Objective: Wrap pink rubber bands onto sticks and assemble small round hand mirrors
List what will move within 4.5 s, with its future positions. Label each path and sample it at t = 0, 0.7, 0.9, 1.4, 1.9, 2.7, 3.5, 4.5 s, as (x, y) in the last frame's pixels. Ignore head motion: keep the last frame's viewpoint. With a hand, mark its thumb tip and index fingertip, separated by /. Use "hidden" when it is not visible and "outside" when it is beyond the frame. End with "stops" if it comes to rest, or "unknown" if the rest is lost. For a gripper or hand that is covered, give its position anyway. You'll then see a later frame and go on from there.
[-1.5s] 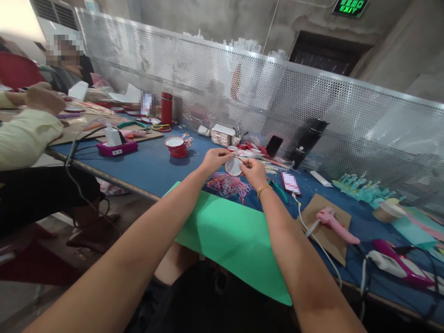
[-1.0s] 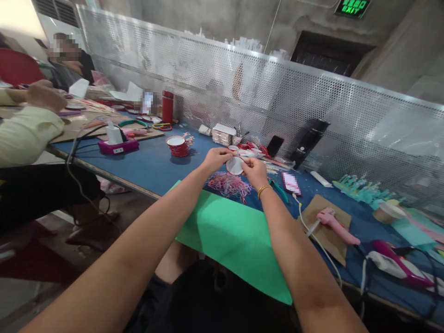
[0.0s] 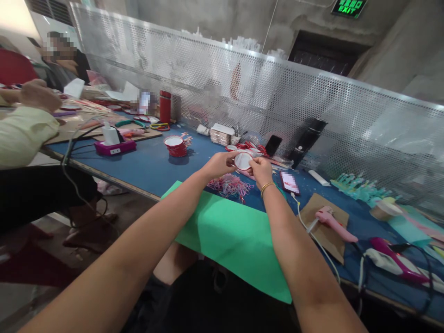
small round red-rimmed mirror: (243, 161) (240, 153) (241, 153) (239, 150) (233, 163) (235, 161) (223, 155) hidden
left hand: (238, 171)/(244, 155) (236, 151)/(239, 153) (235, 151)/(239, 151) (238, 155)/(238, 156) (237, 162)/(237, 155) (239, 162)/(236, 152) (228, 161)/(220, 148) (225, 167)/(215, 161)
right hand: (249, 162)/(249, 163) (249, 158)/(247, 156) (251, 158)/(247, 156) (244, 158)/(244, 157) (238, 160)/(238, 158) (239, 160)/(239, 157) (240, 160)/(239, 161) (243, 161)/(242, 162)

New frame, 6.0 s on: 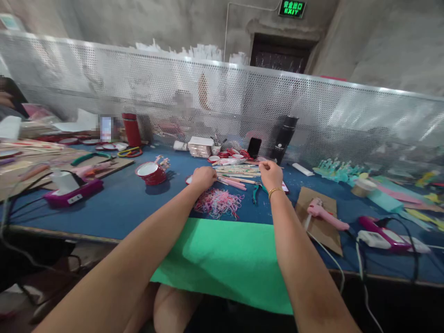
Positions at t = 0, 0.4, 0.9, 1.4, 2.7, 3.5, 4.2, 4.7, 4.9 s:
left hand: (214, 179)/(214, 179) (215, 176)/(218, 174) (217, 178)/(223, 172) (215, 181)/(220, 178) (210, 170)/(213, 170) (234, 174)/(237, 179) (209, 166)/(206, 175) (216, 168)/(212, 176) (213, 165)/(214, 169)
right hand: (261, 165)/(258, 165) (250, 179)/(246, 177) (247, 182)/(243, 178) (243, 183)/(238, 183) (249, 172)/(247, 174) (237, 170)/(237, 171) (243, 184)/(242, 185) (264, 174)/(263, 175) (263, 175)/(262, 177)

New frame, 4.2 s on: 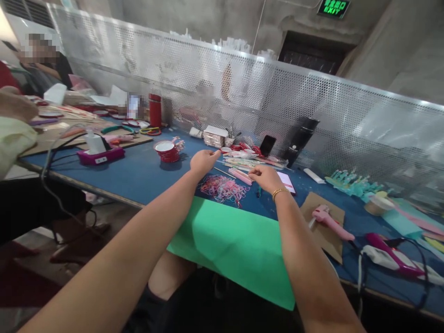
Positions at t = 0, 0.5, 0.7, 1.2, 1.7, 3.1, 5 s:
left hand: (219, 153)/(215, 162) (226, 156)/(221, 164) (224, 153)/(224, 158) (222, 150)/(222, 159) (226, 163)/(224, 165) (226, 168)/(224, 170) (240, 158)/(241, 164)
right hand: (250, 177)/(249, 177) (272, 170)/(271, 172) (271, 171)/(269, 173) (259, 168)/(258, 171) (246, 181)/(247, 182) (247, 176)/(246, 178) unknown

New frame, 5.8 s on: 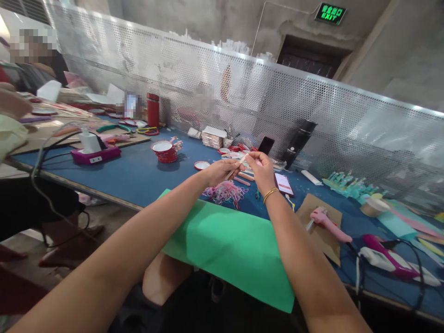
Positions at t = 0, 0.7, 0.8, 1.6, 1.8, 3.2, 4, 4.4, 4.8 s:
pink pen-shaped craft tool: (254, 160) (256, 160) (258, 159) (265, 153) (272, 156) (260, 164) stops
short pale wooden stick: (236, 167) (243, 162) (245, 163) (239, 168) (236, 158) (242, 172) stops
left hand: (243, 163)/(242, 169) (248, 165)/(248, 170) (252, 167)/(248, 171) (244, 162)/(241, 167) (239, 155)/(237, 164) (246, 166)/(243, 174) stops
right hand: (248, 156)/(248, 157) (249, 155)/(248, 158) (251, 154)/(250, 157) (279, 145)/(264, 147) (292, 145)/(275, 154) (251, 157)/(251, 160) stops

